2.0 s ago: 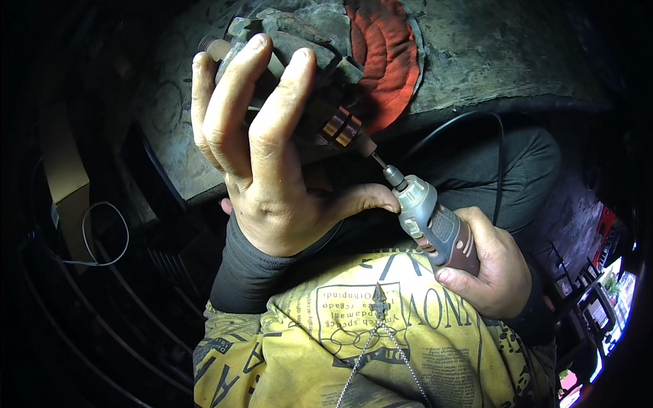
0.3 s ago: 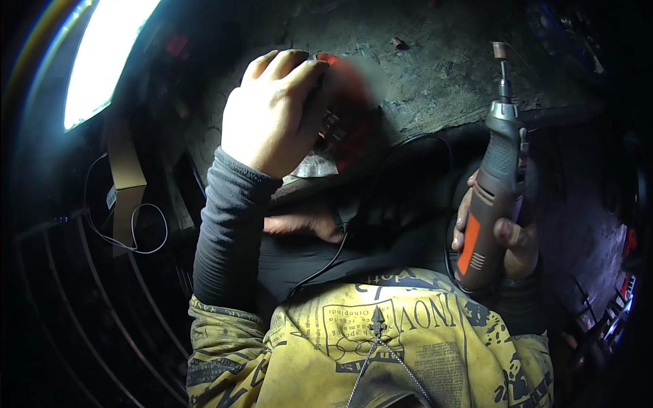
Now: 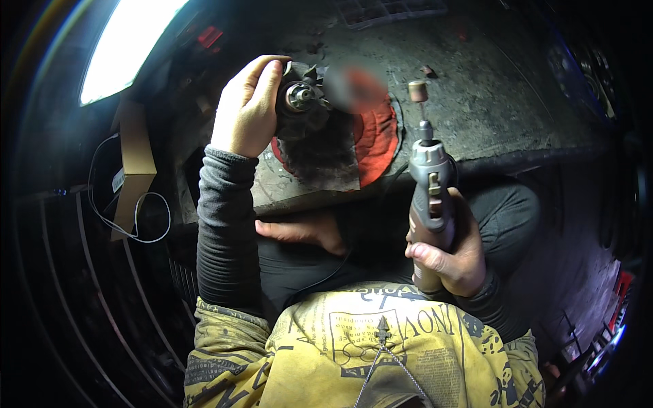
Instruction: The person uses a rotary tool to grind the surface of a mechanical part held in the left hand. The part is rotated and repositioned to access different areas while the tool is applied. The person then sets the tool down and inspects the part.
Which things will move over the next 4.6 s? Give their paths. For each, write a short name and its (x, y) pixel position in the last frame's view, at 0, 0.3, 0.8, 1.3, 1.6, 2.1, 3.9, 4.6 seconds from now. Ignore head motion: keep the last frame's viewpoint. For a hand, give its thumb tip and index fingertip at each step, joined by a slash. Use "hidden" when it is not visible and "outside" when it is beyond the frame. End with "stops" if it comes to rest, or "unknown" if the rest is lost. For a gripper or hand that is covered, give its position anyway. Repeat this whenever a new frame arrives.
gray rotary tool with power cord: (431, 199) (382, 199) (378, 210) (365, 210) (369, 206) (368, 209) (362, 217) (373, 214)
metal alternator rotor with copper rings: (300, 100) (300, 111) (288, 113) (289, 115) (291, 116) (297, 115) hidden (295, 117)
left hand: (283, 64)/(292, 63) (266, 91)/(277, 78) (258, 91)/(283, 71) (256, 90)/(281, 70) (262, 89)/(285, 71) (268, 90)/(280, 81) unknown
right hand: (407, 252)/(419, 204) (369, 247)/(377, 203) (362, 254)/(376, 209) (354, 256)/(362, 209) (355, 255)/(363, 206) (355, 258)/(361, 211) (361, 268)/(363, 228) (370, 262)/(368, 226)

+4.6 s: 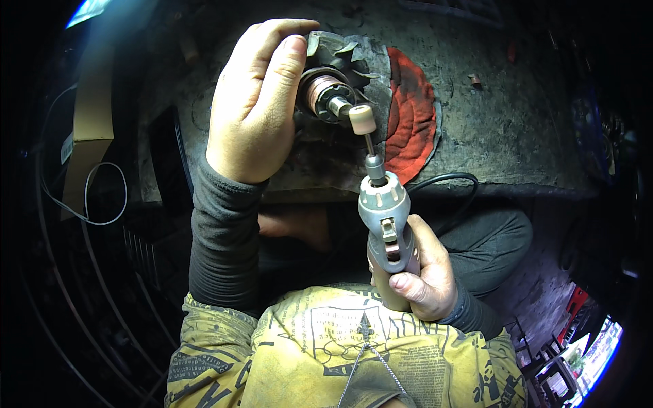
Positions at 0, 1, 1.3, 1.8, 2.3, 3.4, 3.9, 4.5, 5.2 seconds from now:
gray rotary tool with power cord: (388, 221) (384, 219) (378, 211) (376, 209) (374, 207) (377, 206) (363, 205) (363, 203) (360, 199)
left hand: (296, 42)/(314, 31) (377, 226)/(265, 34) (384, 231)/(263, 38) (404, 230)/(272, 34) (398, 267)/(275, 30) (390, 208)/(265, 37) (377, 205)/(267, 37) (383, 204)/(267, 37) (382, 203)/(265, 39)
right hand: (384, 279)/(376, 232) (368, 278)/(374, 227) (362, 274)/(371, 214) (360, 270)/(373, 206) (358, 264)/(370, 206) (357, 265)/(371, 206) (350, 270)/(363, 210) stops

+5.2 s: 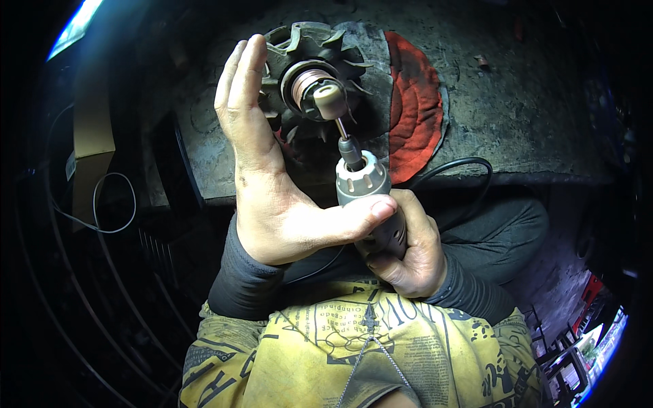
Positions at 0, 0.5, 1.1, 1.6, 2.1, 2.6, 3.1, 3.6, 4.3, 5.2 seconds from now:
gray rotary tool with power cord: (365, 193) (356, 198) (372, 195) (368, 191) (368, 202) (370, 203) (371, 189) (371, 201) (375, 191) (376, 204)

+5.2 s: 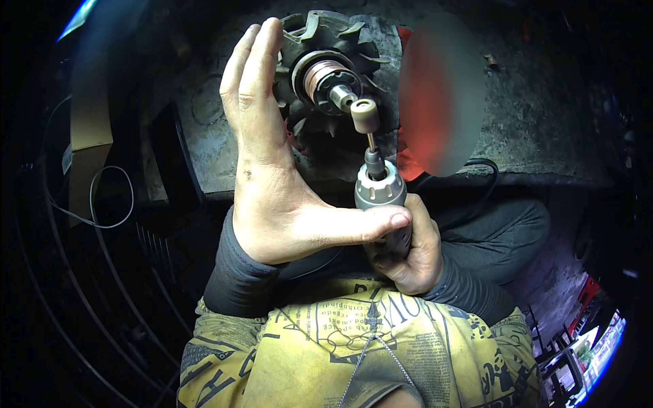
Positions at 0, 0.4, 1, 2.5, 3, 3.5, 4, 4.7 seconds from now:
left hand: (399, 212)/(261, 21) (398, 221)/(261, 20) (402, 223)/(265, 19) stops
right hand: (361, 263)/(378, 202) (362, 266)/(378, 207) (371, 282)/(380, 224) stops

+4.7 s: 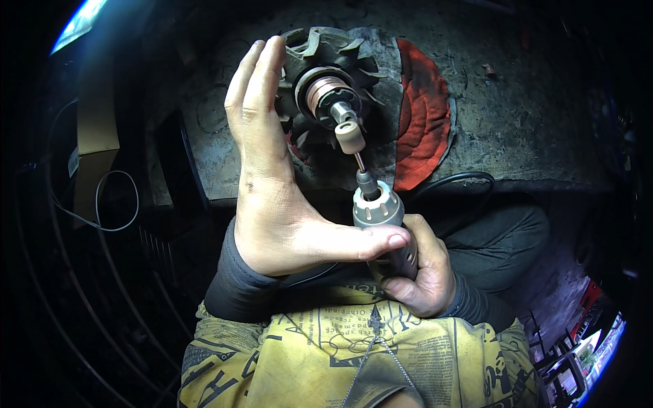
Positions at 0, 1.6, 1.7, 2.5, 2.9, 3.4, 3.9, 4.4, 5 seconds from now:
gray rotary tool with power cord: (380, 219) (492, 250) (491, 252) (572, 115) (539, 83) (558, 115) stops
metal alternator rotor with copper rings: (324, 88) (318, 86) (318, 86) (318, 86) (318, 86) (318, 86) (318, 86) (313, 87) (361, 119)
left hand: (401, 233)/(262, 37) (327, 177)/(238, 74) (325, 178)/(238, 77) (277, 204)/(205, 151) (266, 224)/(229, 190) (302, 251)/(295, 231) (297, 281)/(291, 274) (292, 268)/(289, 265) (365, 182)/(380, 110)
right hand: (369, 287)/(381, 226) (544, 256)/(463, 233) (542, 257)/(463, 235) (558, 112)/(586, 74) (525, 87)/(550, 58) (464, 236)/(477, 213) (375, 286)/(367, 273) (353, 119)/(352, 92) (490, 162)/(505, 159)

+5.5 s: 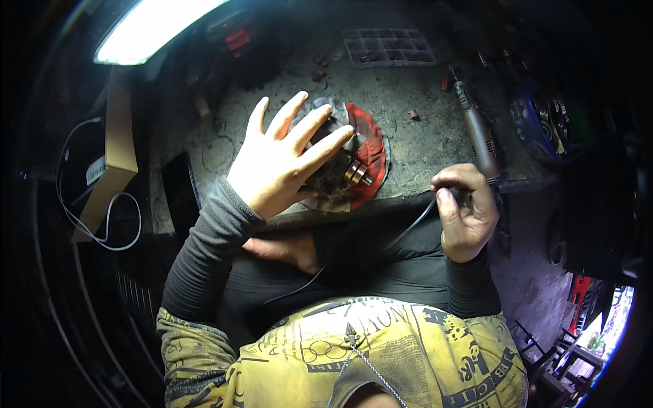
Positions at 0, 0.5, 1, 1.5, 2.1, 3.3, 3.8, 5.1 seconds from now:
metal alternator rotor with copper rings: (329, 153) (328, 156) (421, 35) (420, 12) (458, 14) hidden hidden hidden
round red and gray cloth pad: (352, 158) (352, 158) (352, 158) (352, 158) (352, 158) (323, 148) (322, 157) (322, 157)
black smartphone: (181, 194) (181, 194) (181, 194) hidden hidden (181, 196) (173, 183) (178, 181)
left hand: (309, 188)/(349, 128) (294, 182)/(350, 135) (381, 51)/(424, 13) (385, 15)/(431, 18) (340, 75)/(358, 52) (219, 213)/(187, 190) (198, 203)/(171, 174) (183, 217)/(164, 175)
right hand: (438, 192)/(440, 179) (357, 288)/(356, 276) (371, 278)/(372, 263) (391, 249)/(380, 239) (390, 259)/(394, 245) (323, 174)/(323, 142) (269, 10)/outside (412, 177)/(421, 143)

